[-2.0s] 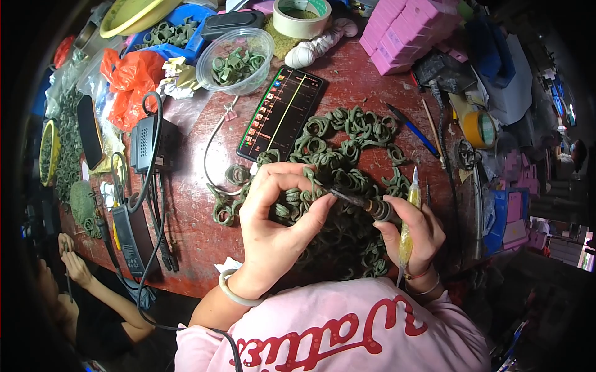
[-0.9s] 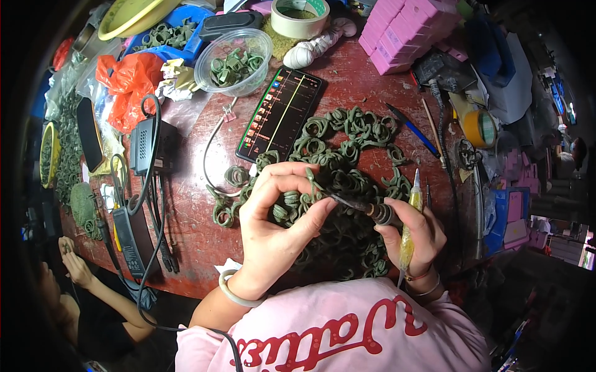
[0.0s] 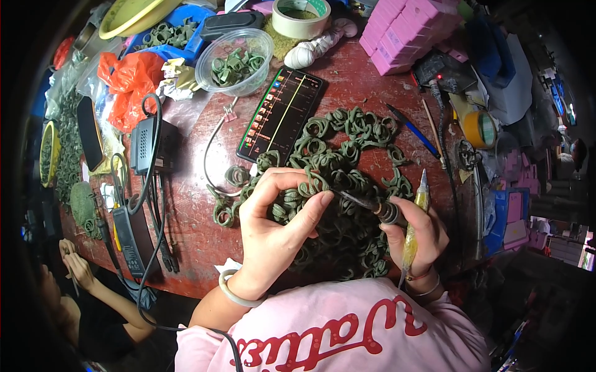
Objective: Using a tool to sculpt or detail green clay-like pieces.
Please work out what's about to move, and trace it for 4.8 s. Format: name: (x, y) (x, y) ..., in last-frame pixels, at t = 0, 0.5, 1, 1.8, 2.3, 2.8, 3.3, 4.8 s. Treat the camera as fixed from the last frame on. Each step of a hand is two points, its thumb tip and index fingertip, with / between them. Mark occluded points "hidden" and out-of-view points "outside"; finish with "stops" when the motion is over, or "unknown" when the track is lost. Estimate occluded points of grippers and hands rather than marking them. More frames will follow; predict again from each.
yellow-handled sculpting tool: (414, 227) (412, 226) (411, 226) (412, 226) (417, 226) (413, 226) (412, 225) (472, 213)
dark soldering iron: (386, 211) (382, 210) (382, 209) (383, 210) (390, 210) (385, 210) (382, 207) (478, 191)
handful of green clay rings: (294, 200) (296, 203) (297, 207) (294, 207) (295, 199) (296, 201) (296, 206) (311, 211)
left hand: (325, 200)/(312, 184) (326, 204)/(312, 189) (320, 203)/(314, 192) (324, 206)/(309, 194) (324, 199)/(314, 187) (326, 201)/(313, 187) (318, 202)/(310, 190) (335, 211)/(342, 189)
right hand: (375, 222)/(398, 197) (375, 222)/(396, 197) (376, 223)/(396, 198) (376, 224)/(396, 199) (379, 222)/(402, 197) (376, 221)/(397, 198) (378, 221)/(396, 198) (475, 192)/(483, 188)

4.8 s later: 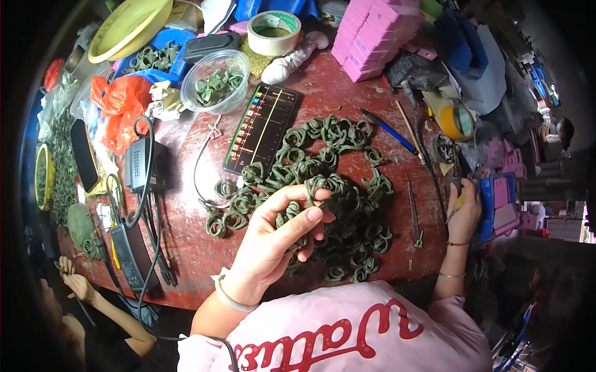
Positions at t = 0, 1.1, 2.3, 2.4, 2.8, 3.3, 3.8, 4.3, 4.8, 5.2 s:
yellow-handled sculpting tool: (458, 204) (393, 230) (390, 246) (415, 232) (373, 201) (369, 207) (369, 210) (379, 202) (376, 203) (350, 211)
handful of green clay rings: (294, 214) (301, 221) (302, 220) (301, 220) (284, 225) (175, 223) (180, 228) stops
pile of green clay rings: (328, 184) (328, 184) (328, 184) (328, 184) (328, 184) (328, 184) (304, 201) (330, 186) (332, 193) (332, 177)
left hand: (316, 212)/(322, 191) (328, 221)/(329, 206) (321, 220)/(334, 206) (320, 220)/(332, 207) (287, 206)/(290, 214) (184, 207)/(178, 205) (228, 234)/(234, 196) (297, 237)/(317, 210) (298, 207)/(285, 189) (269, 179)/(260, 168)
right hand: (458, 183)/(466, 178) (350, 231)/(353, 204) (348, 237)/(355, 214) (373, 220)/(383, 197) (353, 197)/(355, 178) (352, 204)/(352, 186) (352, 207)/(352, 188) (361, 198)/(363, 177) (353, 198)/(355, 181) (332, 215)/(330, 197)

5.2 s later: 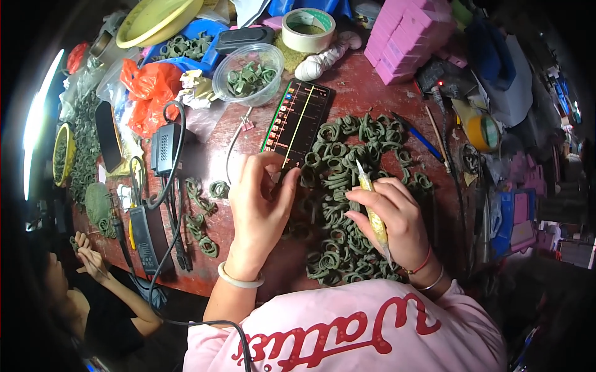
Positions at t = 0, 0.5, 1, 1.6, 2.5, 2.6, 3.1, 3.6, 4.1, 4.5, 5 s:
yellow-handled sculpting tool: (373, 212) (378, 218) (404, 217) (389, 218) (399, 244) (394, 246) (392, 253) (387, 260) (386, 271) (394, 258) (391, 259)
green knotted clay ring: hidden hidden (375, 209) (364, 219) (338, 191) (338, 192) (347, 201) (343, 201) stops
left hand: (296, 174)/(288, 163) (301, 173)/(302, 163) (352, 216)/(357, 195) (355, 241)/(360, 220) (342, 214)/(344, 196) (342, 214)/(343, 198) (344, 218)/(338, 203) (347, 217)/(346, 200) (342, 215)/(341, 199) (343, 215)/(345, 201) (344, 216)/(344, 203)
right hand: (355, 216)/(355, 197) (359, 217)/(361, 200) (367, 219)/(379, 194) (356, 230)/(367, 198) (359, 247)/(366, 218) (355, 246)/(362, 217) (354, 242)/(360, 216) (350, 248)/(358, 223) (350, 261)/(358, 238) (363, 246)/(371, 227) (359, 246)/(367, 229)

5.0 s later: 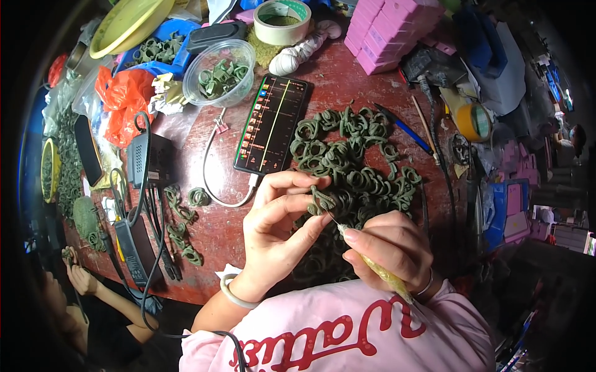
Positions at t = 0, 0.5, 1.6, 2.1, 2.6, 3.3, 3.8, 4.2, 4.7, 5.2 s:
yellow-handled sculpting tool: (376, 266) (366, 261) (374, 266) (389, 266) (391, 262) (418, 250) (415, 246) (395, 252) (395, 254) (420, 236)
green knotted clay ring: (321, 202) (323, 200) (326, 202) (339, 211) (336, 212) (342, 220) (341, 215) (335, 211) (329, 209) (336, 211)
left hand: (326, 220)/(326, 207) (326, 219)/(324, 203) (328, 221)/(327, 203) (333, 224)/(331, 214) (337, 228)/(328, 208) (342, 238)/(333, 210) (341, 233)/(338, 217) (338, 227)/(335, 219) (336, 226)/(331, 218) (333, 229)/(333, 217)
right hand: (343, 252)/(349, 237) (336, 248)/(340, 226) (337, 251)/(343, 233) (344, 253)/(352, 234) (346, 255)/(356, 233) (369, 245)/(379, 225) (365, 241)/(370, 225) (354, 234)/(358, 225) (356, 239)/(355, 230) (372, 236)/(380, 216)

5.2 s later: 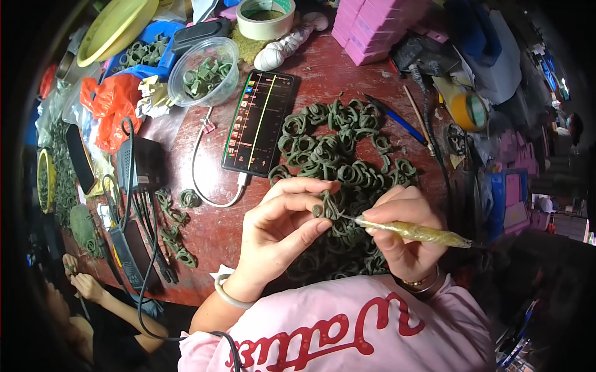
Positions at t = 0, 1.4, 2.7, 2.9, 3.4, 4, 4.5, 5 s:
yellow-handled sculpting tool: (414, 232) (404, 245) (372, 262) (374, 257) (409, 246) (382, 255) (393, 259) (389, 264)
green knotted clay ring: (327, 207) (324, 205) (325, 201) (327, 203) (328, 202) (324, 205) (317, 199) (321, 207)
left hand: (325, 227)/(324, 213) (328, 227)/(320, 218) (325, 221)/(321, 211) (326, 219)/(319, 207) (328, 227)/(326, 209) (324, 223)/(321, 206) (313, 220)/(314, 197) (320, 228)/(318, 208)
right hand: (364, 233)/(371, 212) (357, 236)/(367, 216) (337, 241)/(342, 226) (338, 237)/(344, 221) (360, 247)/(371, 221) (339, 245)/(346, 223) (344, 256)/(356, 228) (339, 262)/(346, 234)

